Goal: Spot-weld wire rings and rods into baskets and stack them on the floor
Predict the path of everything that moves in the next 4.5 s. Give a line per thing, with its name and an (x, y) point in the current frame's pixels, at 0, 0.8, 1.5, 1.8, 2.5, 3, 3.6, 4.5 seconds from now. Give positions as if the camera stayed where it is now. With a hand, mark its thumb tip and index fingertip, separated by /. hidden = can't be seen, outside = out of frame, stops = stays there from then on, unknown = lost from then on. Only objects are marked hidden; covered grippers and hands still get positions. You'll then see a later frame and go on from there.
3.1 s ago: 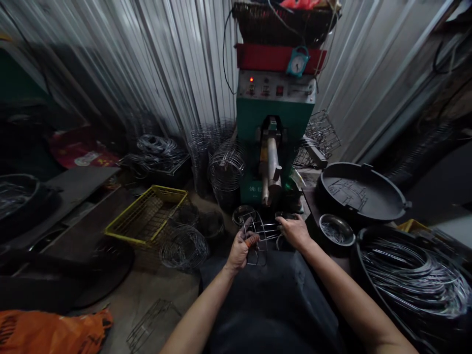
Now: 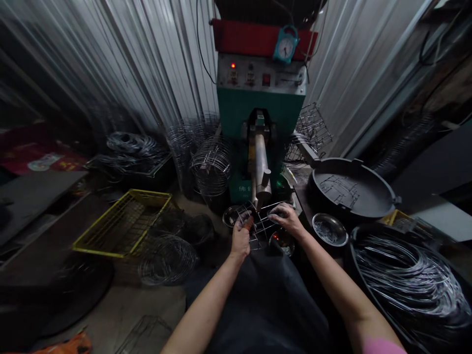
round wire basket with handle: (258, 226) (258, 224) (258, 232) (244, 248) (240, 258) (251, 234) (254, 227) (256, 239)
left hand: (254, 217)/(251, 213) (252, 208)/(248, 207) (238, 223)/(238, 223) (220, 239)/(224, 241) (215, 249)/(217, 250) (244, 224)/(242, 225) (248, 214)/(245, 216) (232, 224)/(232, 226)
right hand: (268, 215)/(270, 216) (265, 209)/(268, 209) (286, 218)/(285, 210) (275, 222)/(273, 220) (269, 240)/(267, 239) (278, 222)/(281, 227) (277, 210)/(281, 214) (290, 225)/(289, 228)

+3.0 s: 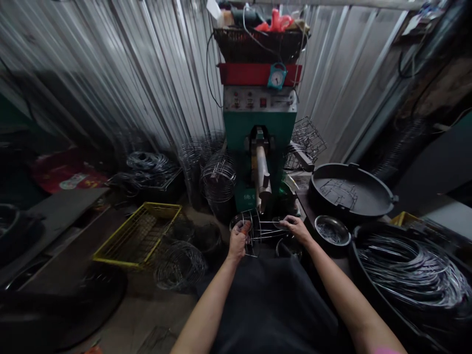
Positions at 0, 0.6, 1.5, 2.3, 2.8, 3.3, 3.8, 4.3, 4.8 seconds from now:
round wire basket with handle: (257, 232) (259, 226) (261, 237) (249, 271) (244, 283) (241, 290) (245, 289) (253, 264) (253, 237)
left hand: (250, 222)/(248, 224) (253, 214)/(250, 216) (239, 223)/(239, 226) (239, 235)/(241, 222) (234, 231)/(239, 226) (231, 242)/(234, 239) (231, 240)/(233, 231) (235, 269)/(239, 266) (244, 229)/(243, 233)
right hand: (280, 220)/(284, 225) (279, 210)/(283, 214) (291, 222)/(291, 226) (261, 238)/(259, 240) (266, 252)/(262, 249) (255, 254)/(258, 254) (264, 247)/(263, 250) (280, 225)/(283, 230) (286, 220)/(292, 224)

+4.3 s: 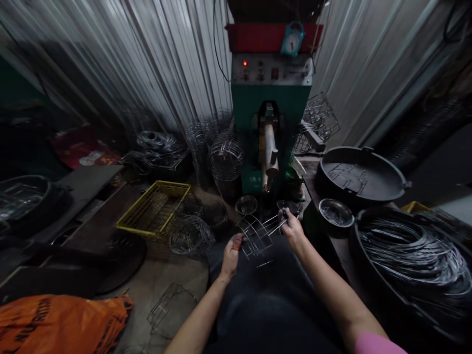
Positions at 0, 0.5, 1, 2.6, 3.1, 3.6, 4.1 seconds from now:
round wire basket with handle: (257, 237) (259, 213) (262, 204) (247, 233) (258, 258) (260, 266) (261, 266)
left hand: (241, 239)/(244, 238) (250, 205)/(249, 209) (258, 191)/(257, 196) (223, 214)/(220, 208) (245, 210)/(247, 202) (249, 214)/(250, 209) (252, 215)/(256, 207)
right hand: (285, 204)/(288, 209) (291, 199)/(297, 204) (285, 188)/(287, 191) (258, 217)/(259, 217) (274, 211)/(270, 206) (273, 214)/(269, 213) (275, 215)/(268, 210)

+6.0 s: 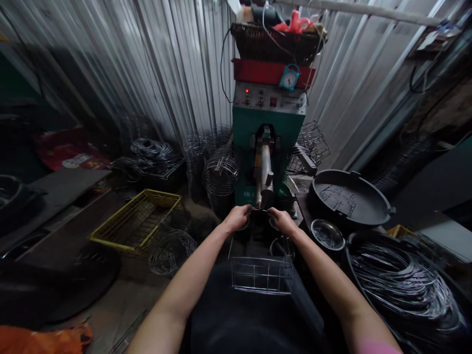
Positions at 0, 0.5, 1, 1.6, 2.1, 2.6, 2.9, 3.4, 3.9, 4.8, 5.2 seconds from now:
round wire basket with handle: (262, 262) (262, 262) (256, 263) (254, 258) (254, 259) (254, 260) (253, 260) (243, 272) (239, 277) (243, 261) (236, 265)
left hand: (250, 214)/(256, 212) (251, 212)/(256, 211) (249, 215)/(253, 212) (250, 215)/(254, 212) (218, 260)/(225, 271) (230, 264)/(236, 266) (230, 264)/(234, 264) (216, 276)/(219, 273) (225, 289)/(224, 276) (238, 272)/(234, 266) (232, 270)/(230, 263)
right hand: (269, 215)/(265, 215) (268, 214)/(268, 216) (269, 215)/(267, 217) (276, 221)/(273, 223) (275, 220)/(275, 225) (275, 219)/(274, 225) (275, 220)/(274, 225) (275, 231)/(271, 229) (324, 242)/(323, 241) (265, 242)/(265, 249) (262, 241)/(262, 249)

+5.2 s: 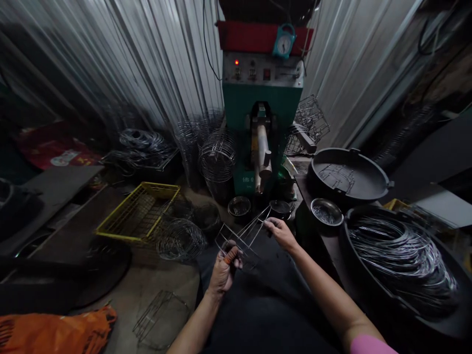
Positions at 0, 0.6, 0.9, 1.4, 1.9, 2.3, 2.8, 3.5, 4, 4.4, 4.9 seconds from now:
round wire basket with handle: (240, 244) (244, 223) (244, 217) (244, 212) (243, 210) (243, 212) (248, 225) (252, 233) (254, 230) (248, 229) (245, 229)
short metal rod: (262, 221) (264, 207) (265, 202) (263, 195) hidden hidden hidden hidden hidden hidden hidden
left hand: (236, 249)/(235, 243) (240, 229)/(238, 225) (242, 221)/(240, 219) (242, 214)/(239, 213) (242, 212)/(239, 211) (240, 210)/(237, 210) (240, 233)/(246, 227) (253, 252)/(247, 241) (251, 228)/(247, 226) (241, 226)/(239, 226) (234, 226)/(233, 226)
right hand: (264, 221)/(265, 228) (267, 206)/(265, 213) (268, 202)/(266, 207) (266, 195)/(267, 201) (265, 203)/(263, 204) (258, 222)/(255, 223) (264, 235)/(260, 237) (309, 208)/(307, 206) (326, 218)/(324, 215) (328, 212)/(329, 210) (289, 243)/(288, 244)

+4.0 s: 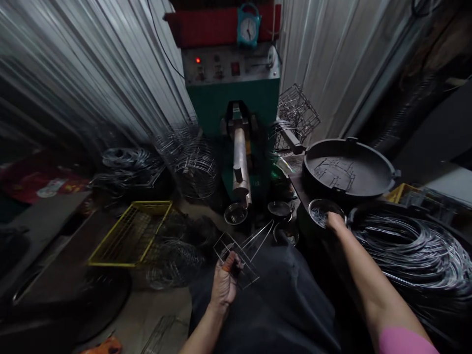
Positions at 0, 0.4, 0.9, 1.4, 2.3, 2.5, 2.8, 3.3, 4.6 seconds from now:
round wire basket with handle: (240, 256) (233, 254) (230, 255) (229, 257) (228, 246) (228, 246) (227, 241) (229, 233) (233, 238)
short metal rod: hidden hidden hidden (259, 239) (248, 222) (247, 223) (247, 219) (248, 212) hidden
left hand: (234, 255)/(232, 251) (223, 254)/(223, 251) (215, 255)/(217, 252) (215, 262)/(217, 259) (216, 246)/(218, 244) (217, 244)/(219, 242) (217, 239)/(219, 239) (218, 231)/(221, 233) (217, 224)/(219, 228)
right hand: (328, 221)/(325, 217) (329, 215)/(330, 212) (286, 260)/(286, 260) (262, 239)/(264, 244) (251, 222)/(251, 229) (249, 222)/(249, 229) (250, 219)/(250, 225) (251, 212)/(253, 218) (255, 206)/(251, 206)

